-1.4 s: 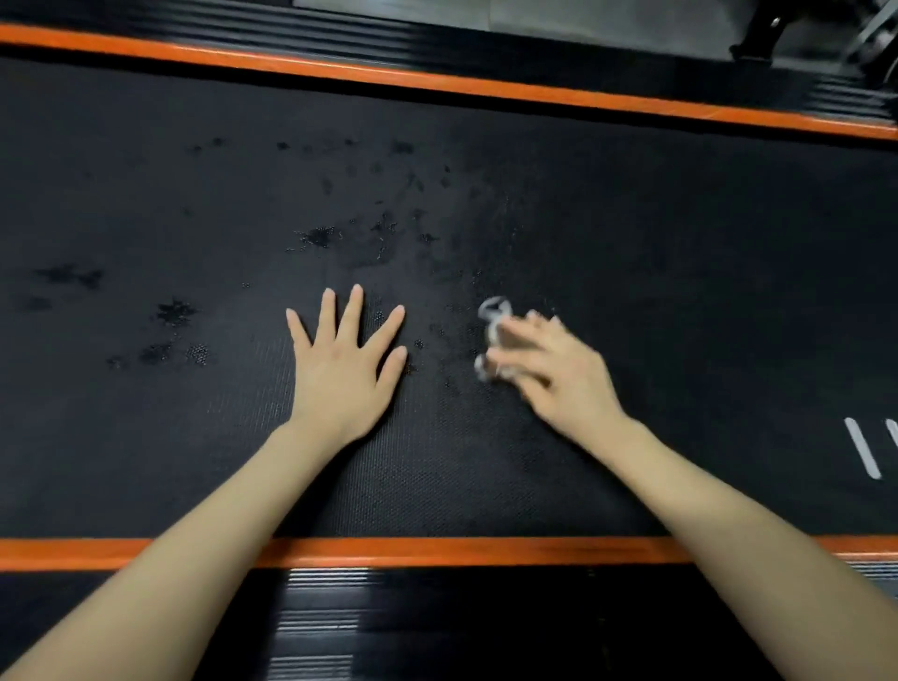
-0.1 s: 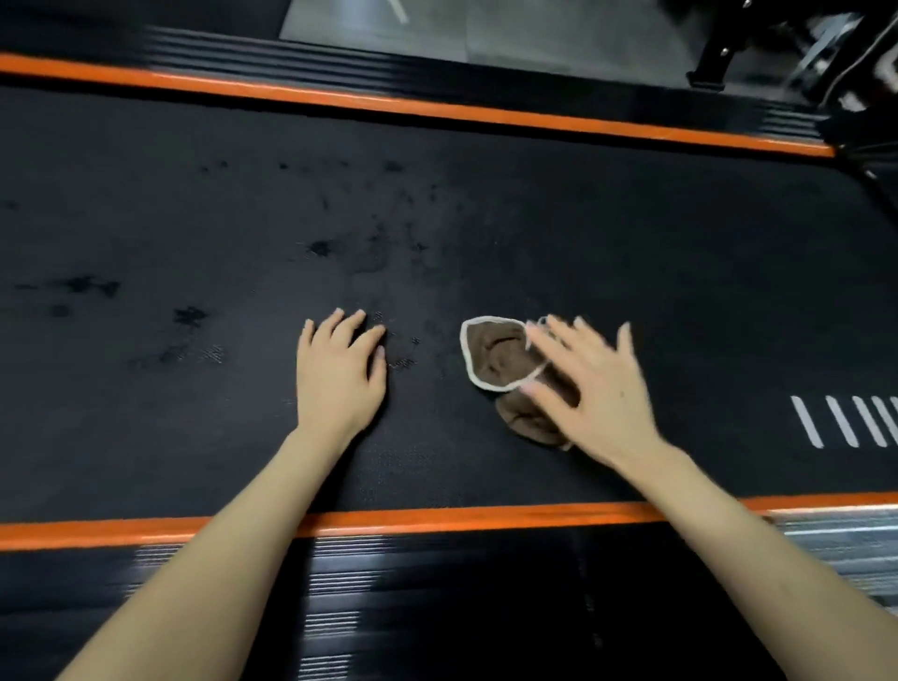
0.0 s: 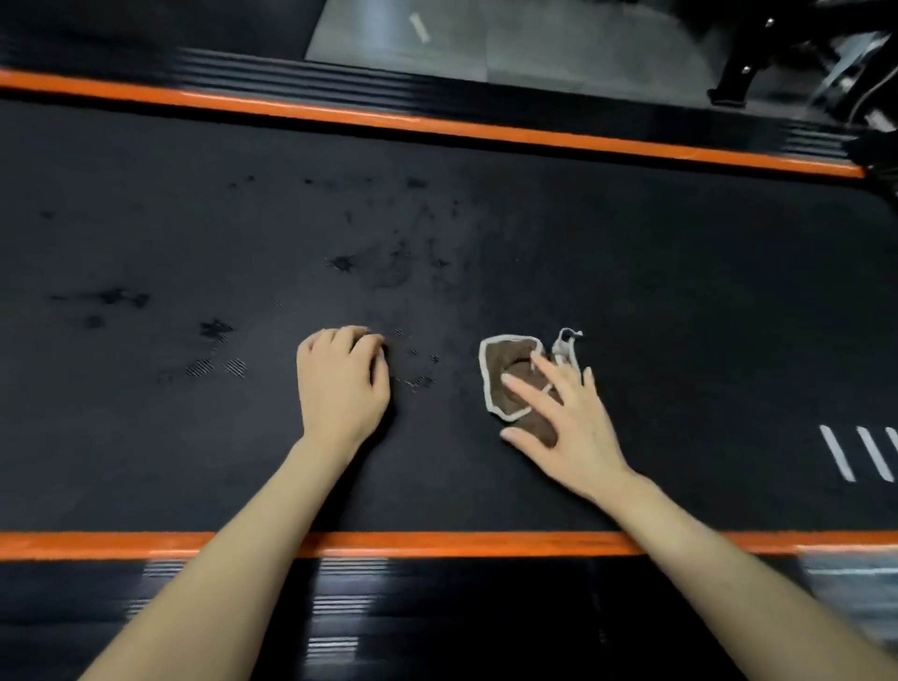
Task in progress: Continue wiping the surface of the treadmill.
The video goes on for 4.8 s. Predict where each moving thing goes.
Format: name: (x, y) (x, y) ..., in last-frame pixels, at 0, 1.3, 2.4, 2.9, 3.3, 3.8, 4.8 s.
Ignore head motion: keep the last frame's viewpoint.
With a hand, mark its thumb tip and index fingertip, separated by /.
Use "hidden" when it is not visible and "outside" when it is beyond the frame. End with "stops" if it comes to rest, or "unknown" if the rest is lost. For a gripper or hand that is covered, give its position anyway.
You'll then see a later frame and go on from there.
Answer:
brown cloth with white trim: (525, 385) (431, 345) (485, 206) (469, 186) (505, 175) (497, 167) (450, 264)
left hand: (374, 349)/(377, 346) (358, 323)/(347, 303) (373, 257)/(365, 230) (373, 264)/(363, 243) (372, 262)/(362, 241) (370, 264)/(362, 243) (460, 277)/(458, 263)
right hand: (501, 426)/(501, 379) (420, 385)/(417, 362) (455, 209)/(461, 207) (444, 180)/(450, 178) (486, 161)/(494, 159) (477, 160)/(484, 162) (547, 340)/(544, 309)

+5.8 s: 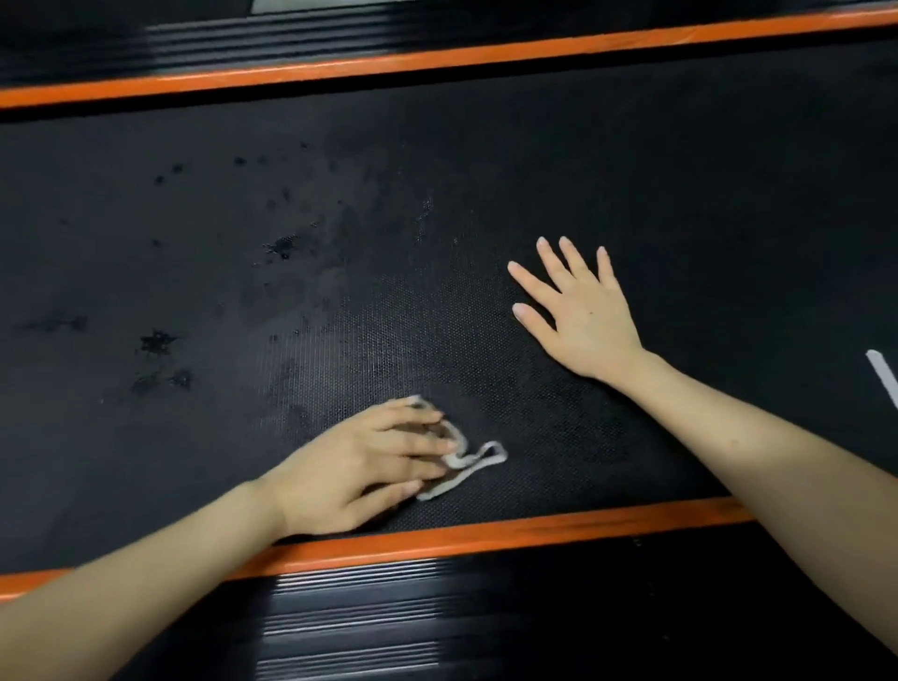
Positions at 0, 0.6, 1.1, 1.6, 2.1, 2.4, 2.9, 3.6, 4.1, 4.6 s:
brown cloth with white trim: (435, 452) (442, 472) (417, 374) (352, 315) (356, 201) (366, 161) (385, 124) (304, 154) (321, 329) (322, 327)
left hand: (420, 472)/(445, 461) (431, 483)/(456, 474) (426, 395)/(434, 370) (356, 321)/(366, 305) (353, 205)/(357, 209) (356, 156)/(356, 149) (387, 118)/(383, 122) (313, 163)/(321, 166) (332, 343)/(341, 332) (338, 343)/(339, 330)
right hand: (515, 306)/(516, 268) (516, 302)/(515, 264) (463, 257)/(466, 214) (452, 247)/(458, 203) (450, 241)/(464, 219) (424, 213)/(425, 174) (416, 203)/(413, 167) (416, 208)/(418, 168) (416, 308)/(425, 252) (428, 303)/(429, 282)

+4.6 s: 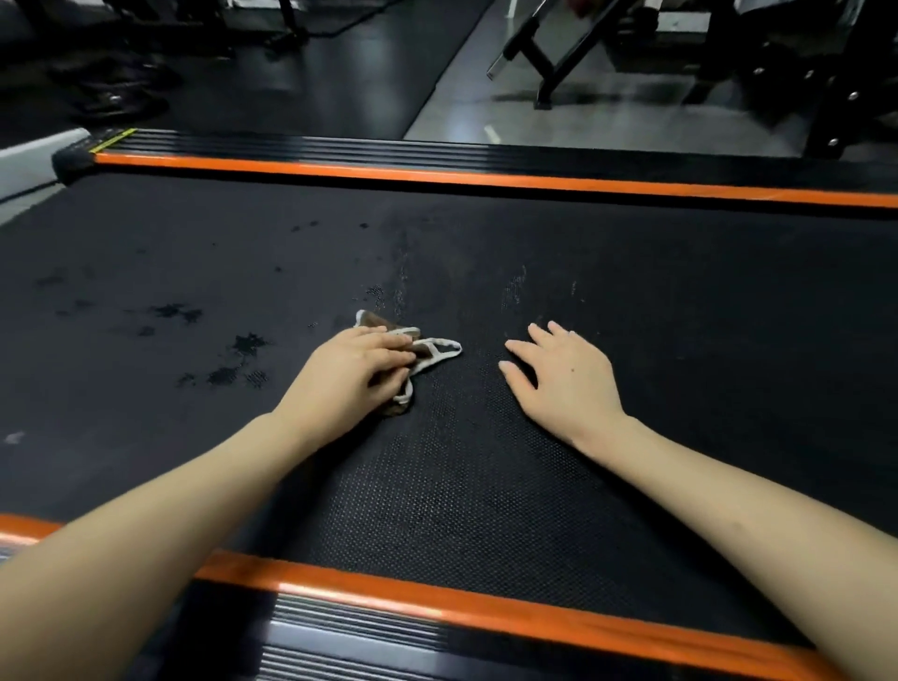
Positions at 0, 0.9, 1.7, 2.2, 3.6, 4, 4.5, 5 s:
brown cloth with white trim: (398, 357) (428, 289) (429, 352) (457, 278) (369, 421) (271, 456) (336, 455) (370, 281)
left hand: (410, 373)/(412, 366) (421, 295)/(426, 298) (421, 369)/(440, 364) (456, 297)/(461, 302) (348, 450)/(378, 448) (263, 486)/(297, 484) (340, 471)/(366, 451) (366, 284)/(378, 281)
right hand: (504, 358)/(507, 343) (521, 361)/(530, 379) (505, 369)/(516, 345) (504, 366)/(514, 344) (504, 362)/(515, 345) (502, 359)/(517, 336) (400, 316)/(413, 290) (419, 305)/(426, 280)

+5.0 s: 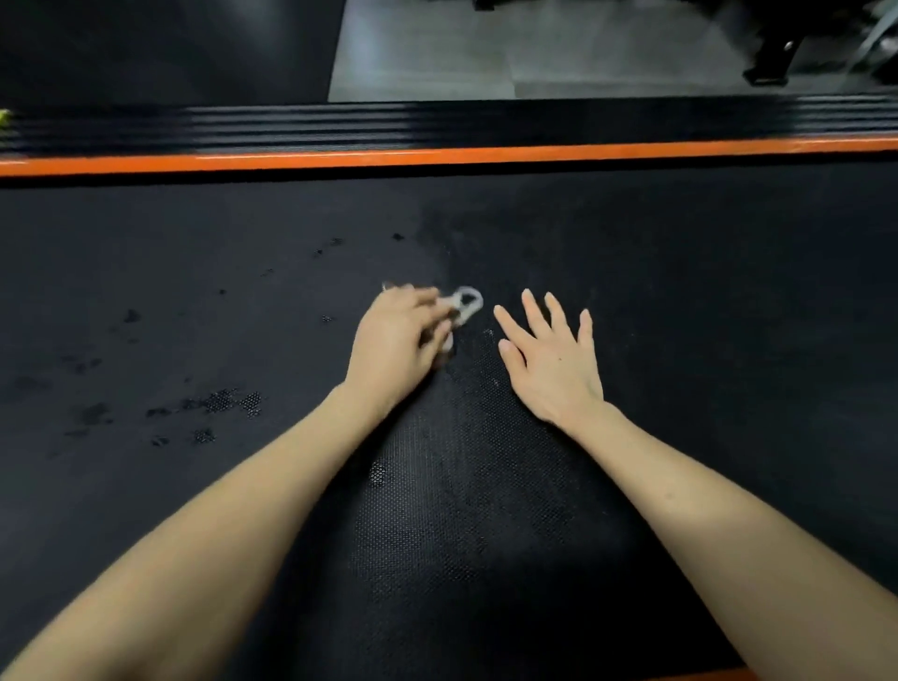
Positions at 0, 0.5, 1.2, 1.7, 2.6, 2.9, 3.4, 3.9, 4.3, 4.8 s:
brown cloth with white trim: (441, 316) (456, 258) (434, 294) (574, 338) (507, 343) (546, 307) (466, 271) (434, 229) (387, 199) (516, 186)
left hand: (440, 323)/(445, 313) (453, 260)/(454, 261) (326, 383)/(317, 341) (329, 383)/(319, 343) (328, 383)/(317, 345) (326, 379)/(318, 337) (305, 321)/(289, 290) (306, 322)/(292, 295) stops
right hand: (505, 338)/(498, 302) (515, 302)/(502, 275) (390, 326)/(401, 276) (554, 359)/(562, 357) (445, 346)/(452, 332) (515, 318)/(516, 297) (446, 285)/(449, 260) (421, 237)/(423, 224) (377, 211)/(379, 201) (484, 191)/(513, 178)

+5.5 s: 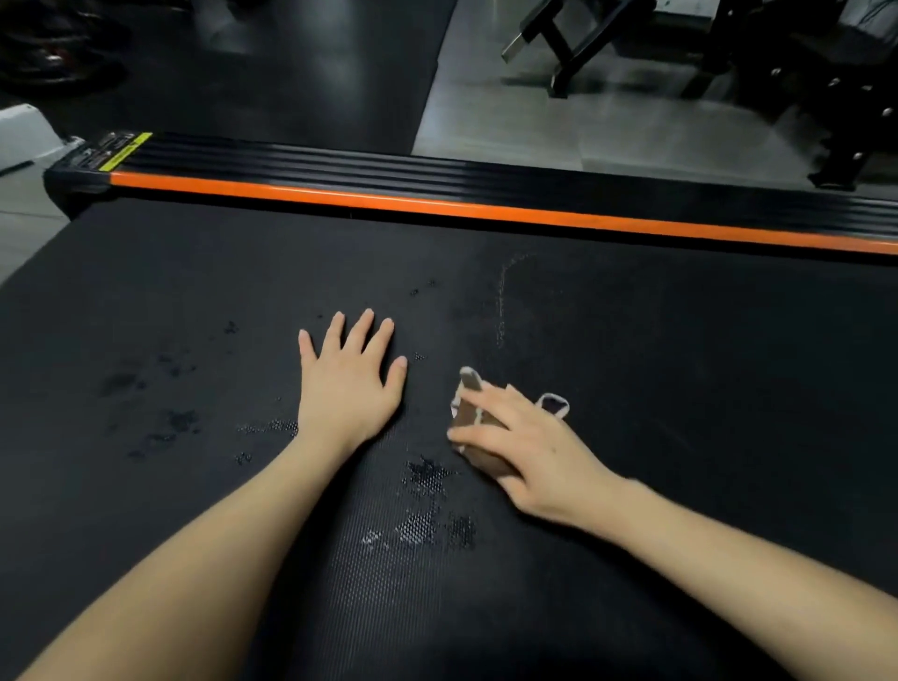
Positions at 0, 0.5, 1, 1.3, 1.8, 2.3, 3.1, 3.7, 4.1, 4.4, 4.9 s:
brown cloth with white trim: (485, 425) (480, 605) (392, 641) (517, 460) (475, 408) (425, 572) (422, 422) (346, 428) (433, 325) (440, 327) (446, 297)
left hand: (399, 355)/(385, 319) (342, 443)/(347, 396) (286, 516)/(300, 449) (293, 506)/(301, 445) (280, 520)/(293, 450) (278, 515)/(296, 442) (306, 349)/(312, 313) (301, 353)/(311, 318) (302, 354)/(312, 323) stops
right hand: (496, 466)/(453, 435) (503, 675)/(439, 641) outside/(332, 660) (496, 452)/(491, 425) (454, 420)/(441, 393) (416, 615)/(387, 576) (400, 443)/(389, 417) (330, 453)/(320, 433) (418, 343)/(408, 319) (439, 345)/(417, 317) (438, 315)/(420, 296)

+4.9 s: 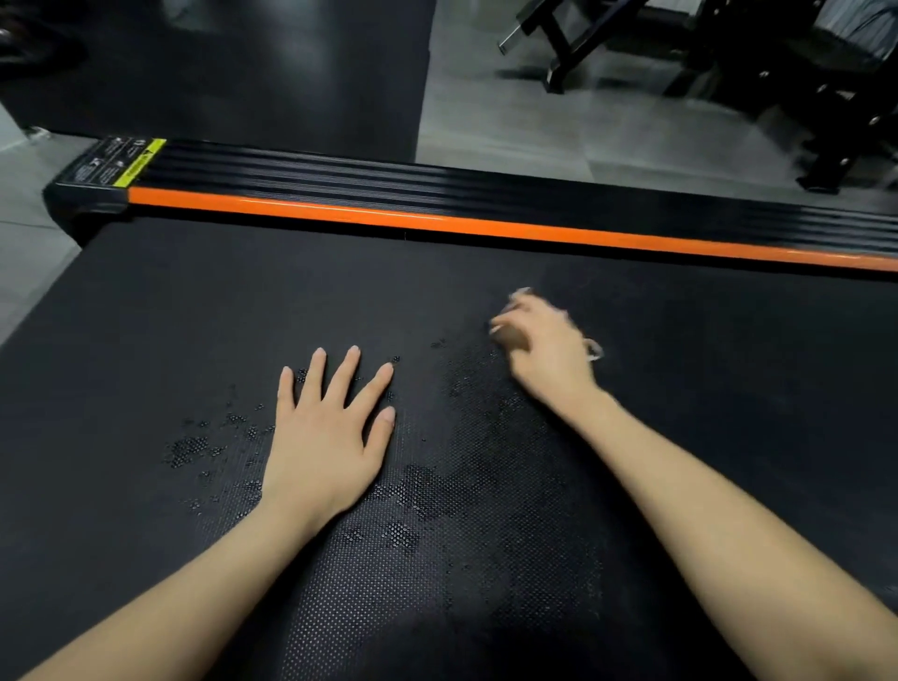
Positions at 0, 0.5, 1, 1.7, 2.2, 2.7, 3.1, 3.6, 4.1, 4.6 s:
brown cloth with white trim: (522, 331) (549, 316) (460, 266) (488, 285) (494, 315) (434, 509) (436, 464) (517, 486) (531, 632) outside
left hand: (388, 408)/(384, 371) (384, 327)/(377, 292) (384, 329)/(378, 291) (386, 328)/(378, 292) (384, 327)/(378, 293) (380, 328)/(375, 293) (280, 526)/(285, 475) (281, 589)/(285, 517) (280, 595)/(284, 507) (265, 638)/(271, 522)
right hand: (514, 350)/(493, 329) (541, 318)/(531, 296) (451, 270)/(454, 255) (455, 286)/(464, 266) (463, 313)/(460, 308) (402, 542)/(397, 512) (394, 479)/(401, 458) (470, 483)/(491, 454) (516, 680)/(495, 615) outside

